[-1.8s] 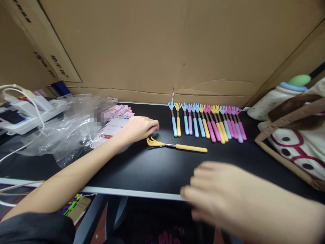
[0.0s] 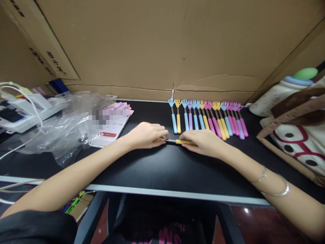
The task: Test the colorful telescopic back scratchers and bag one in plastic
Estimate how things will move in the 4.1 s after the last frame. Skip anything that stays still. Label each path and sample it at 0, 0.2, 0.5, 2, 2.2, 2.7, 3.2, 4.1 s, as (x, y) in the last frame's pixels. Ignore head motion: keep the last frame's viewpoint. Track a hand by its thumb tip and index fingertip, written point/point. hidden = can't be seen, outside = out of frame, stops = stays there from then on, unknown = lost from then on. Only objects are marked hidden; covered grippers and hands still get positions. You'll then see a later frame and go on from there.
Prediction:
yellow telescopic back scratcher: (176, 142) (176, 139) (180, 128) (177, 142) stops
left hand: (164, 140)/(165, 138) (165, 140)/(165, 137) (164, 130)/(163, 124) (157, 146)/(157, 138) (155, 147)/(156, 137) (155, 146)/(155, 136) (155, 146)/(154, 137) (159, 141)/(157, 138)
right hand: (184, 144)/(182, 143) (184, 141)/(182, 139) (188, 130)/(187, 126) (191, 147)/(193, 143) (195, 148)/(197, 143) (197, 148)/(200, 145) (197, 148)/(200, 145) (197, 146)/(201, 144)

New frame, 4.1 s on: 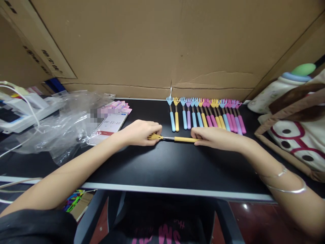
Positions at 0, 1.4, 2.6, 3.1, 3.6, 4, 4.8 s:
yellow telescopic back scratcher: (175, 139) (179, 114) (187, 127) (181, 118) (181, 117) (183, 114) (175, 117)
left hand: (157, 139)/(156, 136) (92, 104)/(85, 105) (170, 125)/(160, 128) (140, 117)/(133, 118) (124, 112)/(116, 114) (110, 111)/(101, 112) (89, 109)/(88, 105)
right hand: (195, 143)/(199, 142) (271, 125)/(270, 124) (192, 128)/(196, 130) (222, 124)/(226, 124) (237, 123)/(241, 122) (258, 124)/(260, 123) (263, 132)/(264, 124)

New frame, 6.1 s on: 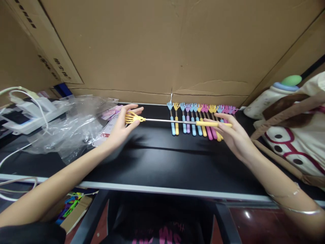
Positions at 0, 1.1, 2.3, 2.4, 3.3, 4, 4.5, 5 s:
yellow telescopic back scratcher: (178, 121) (181, 130) (181, 124) (181, 124) (183, 130) (183, 133) (182, 124) (178, 126)
left hand: (140, 119)/(138, 107) (164, 131)/(160, 127) (139, 121)/(135, 120) (141, 122)/(135, 121) (163, 127)/(155, 127) (165, 130)/(158, 131) (144, 123)/(138, 124) unknown
right hand: (218, 123)/(215, 116) (194, 135)/(193, 131) (225, 131)/(219, 129) (223, 131)/(217, 129) (197, 132)/(197, 130) (194, 134)/(194, 134) (218, 131)/(215, 129) (207, 130)/(206, 129)

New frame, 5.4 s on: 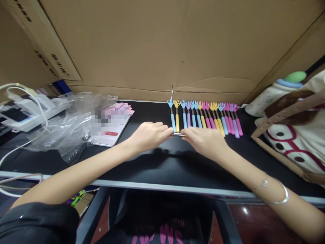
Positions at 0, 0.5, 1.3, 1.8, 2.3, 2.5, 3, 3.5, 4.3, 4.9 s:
yellow telescopic back scratcher: (182, 135) (179, 123) (184, 128) (178, 133) (173, 140) (170, 140) (167, 133) (163, 119) (165, 113) (164, 114)
left hand: (172, 134)/(165, 134) (135, 119)/(130, 120) (172, 127)/(165, 126) (165, 131)/(163, 129) (164, 132)/(164, 132) (162, 129)/(164, 130) (161, 130)/(166, 123) (161, 131)/(163, 121) (161, 132)/(163, 122) (164, 122)/(164, 112)
right hand: (183, 135)/(185, 135) (223, 128)/(221, 127) (185, 130)/(187, 127) (185, 135)/(185, 131) (181, 148)/(175, 143) (179, 151)/(174, 150) (173, 155)/(167, 141) (162, 134)/(161, 123) (173, 121)/(172, 111) (231, 111)/(232, 107)

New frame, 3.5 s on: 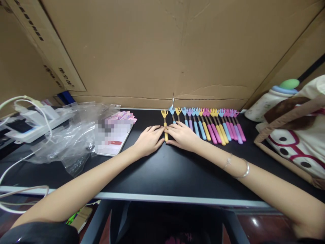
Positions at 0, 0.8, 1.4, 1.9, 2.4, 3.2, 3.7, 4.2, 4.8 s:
yellow telescopic back scratcher: (166, 126) (167, 121) (167, 121) (166, 121) (172, 122) (161, 124) (153, 126) (143, 125) (142, 123)
bunch of colorful back scratchers: (207, 125) (207, 125) (205, 124) (208, 126) (206, 126) (192, 126) (182, 126) (173, 126) (172, 125)
left hand: (164, 138)/(165, 128) (164, 139)/(165, 129) (167, 129)/(166, 120) (180, 122)/(177, 115) (190, 124)/(188, 116) unknown
right hand: (166, 142)/(164, 131) (176, 128)/(174, 118) (231, 117)/(232, 112) unknown

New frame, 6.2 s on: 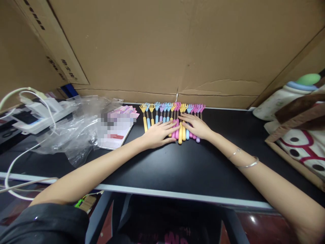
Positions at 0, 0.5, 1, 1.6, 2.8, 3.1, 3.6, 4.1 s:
left hand: (177, 141)/(180, 126) (180, 144)/(179, 126) (176, 134)/(177, 122) (163, 125)/(159, 114) (163, 121)/(163, 112) (165, 119)/(166, 113) (178, 137)/(182, 129) (178, 138)/(183, 127)

